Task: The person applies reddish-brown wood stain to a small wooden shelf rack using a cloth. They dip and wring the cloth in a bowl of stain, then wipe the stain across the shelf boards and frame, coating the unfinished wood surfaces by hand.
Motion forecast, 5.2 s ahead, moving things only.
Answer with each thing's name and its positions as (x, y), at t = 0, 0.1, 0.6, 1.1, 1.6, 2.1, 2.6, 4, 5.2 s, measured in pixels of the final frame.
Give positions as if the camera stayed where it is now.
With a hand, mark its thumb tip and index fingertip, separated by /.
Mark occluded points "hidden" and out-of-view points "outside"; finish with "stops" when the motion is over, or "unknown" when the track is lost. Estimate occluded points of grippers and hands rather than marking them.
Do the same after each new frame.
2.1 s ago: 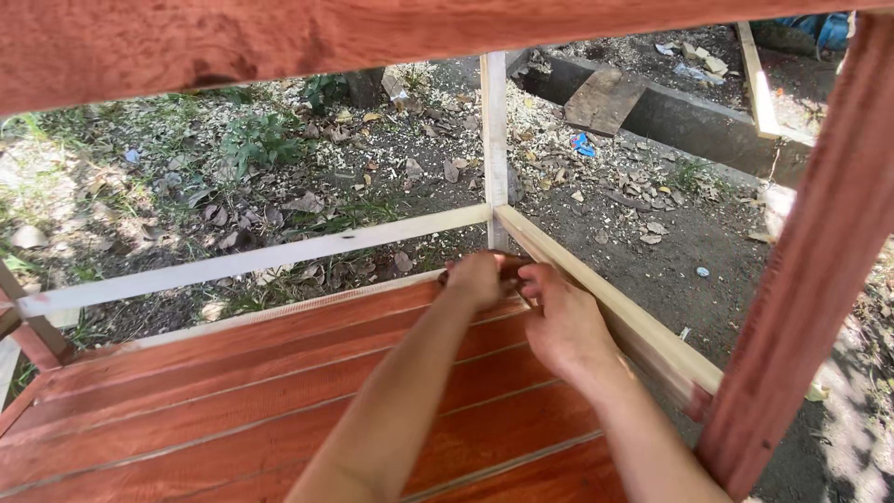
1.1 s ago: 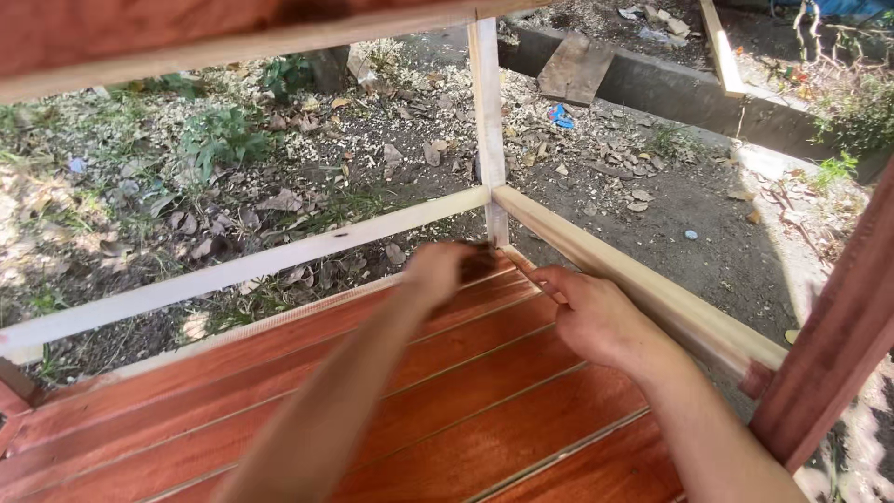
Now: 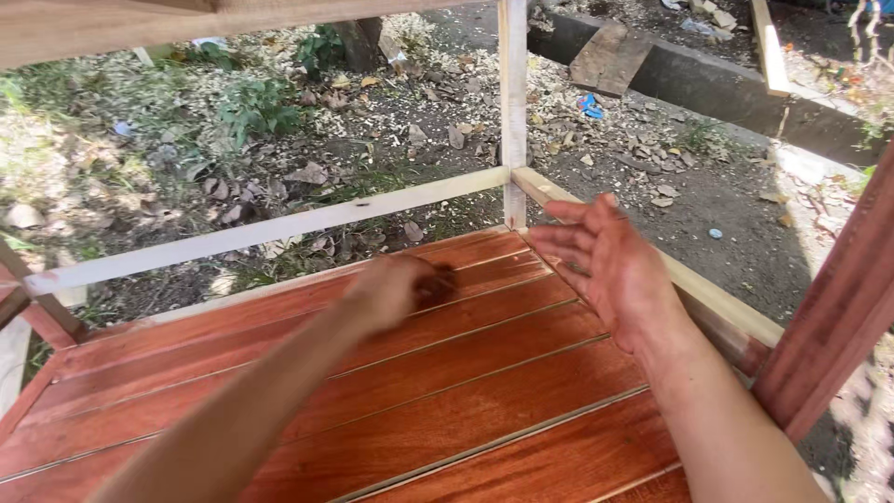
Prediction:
stain-soaked brown cloth: (433, 284) (486, 288) (537, 280) (521, 240) (584, 276) (501, 264) (354, 283) (400, 265) (463, 247)
left hand: (419, 286)/(447, 277) (467, 288)/(495, 287) (525, 287)/(553, 279) (535, 230)/(532, 234) (587, 276)/(600, 269) (498, 260)/(518, 263) (360, 285)/(381, 273) (452, 256)/(460, 243) (518, 240)/(518, 222)
right hand: (610, 197)/(551, 212) (634, 185)/(568, 192) (648, 172)/(586, 171) (657, 178)/(604, 170) (666, 179)/(613, 168) (650, 187)/(603, 173) (602, 183)/(556, 176) (451, 270)/(435, 228) (484, 219)/(466, 164)

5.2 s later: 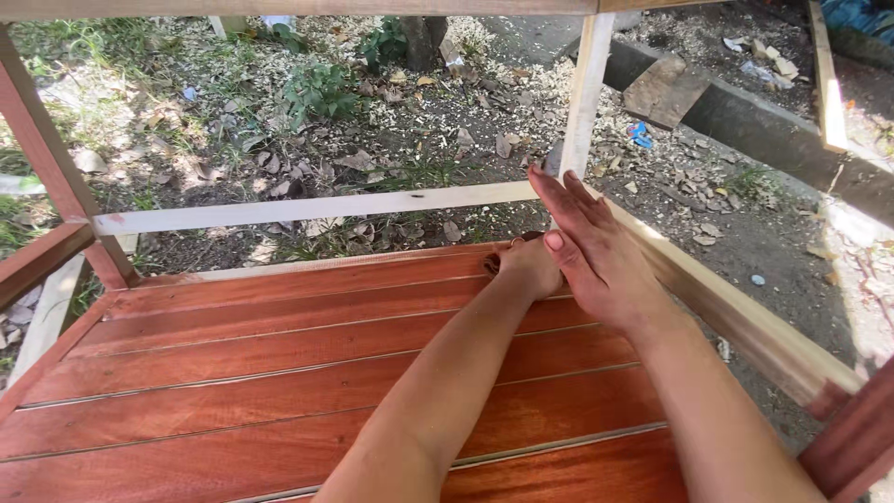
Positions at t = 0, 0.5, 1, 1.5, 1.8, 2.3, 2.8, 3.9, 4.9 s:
stain-soaked brown cloth: (506, 258) (232, 261) (428, 256) (305, 263) (181, 272) (463, 260) (187, 291) (146, 326) (526, 279)
left hand: (564, 260)/(565, 241) (235, 267)/(265, 256) (424, 264)/(443, 253) (285, 275)/(323, 259) (178, 272)/(198, 256) (461, 276)/(472, 265) (184, 295)/(200, 283) (135, 340)/(192, 316) (528, 308)/(545, 298)
right hand: (550, 234)/(538, 177) (517, 260)/(500, 205) (516, 246)/(504, 184) (525, 263)/(511, 211) (527, 252)/(511, 198) (526, 227)/(512, 175) (457, 299)/(434, 246) (456, 290)/(435, 236) (540, 233)/(526, 181)

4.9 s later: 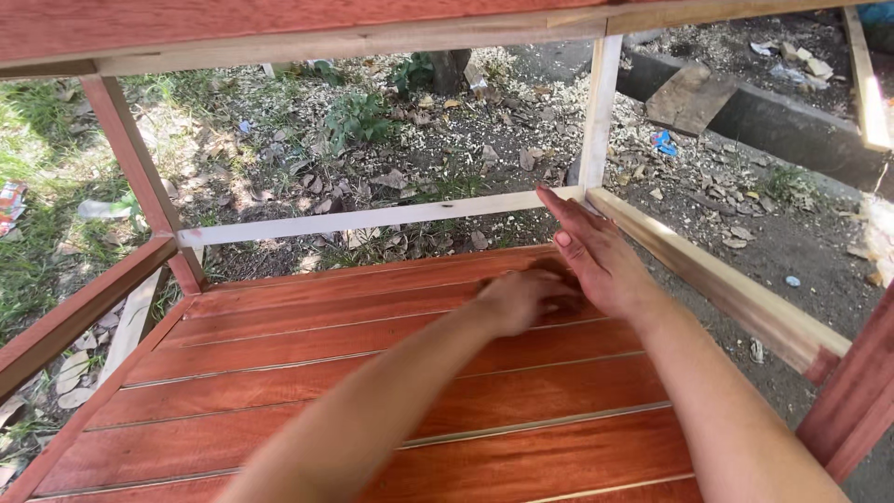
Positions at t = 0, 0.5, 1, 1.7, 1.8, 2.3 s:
stain-soaked brown cloth: (550, 282) (361, 312) (599, 321) (345, 431) (360, 435) (647, 411)
left hand: (554, 309)/(570, 300) (374, 335)/(396, 323) (662, 354)/(668, 332) (355, 473)/(384, 436) (373, 473)/(393, 437) (678, 461)/(684, 425)
right hand: (560, 234)/(546, 189) (524, 263)/(495, 203) (800, 268)/(650, 205) outside/(796, 428) outside/(814, 451) outside/(777, 456)

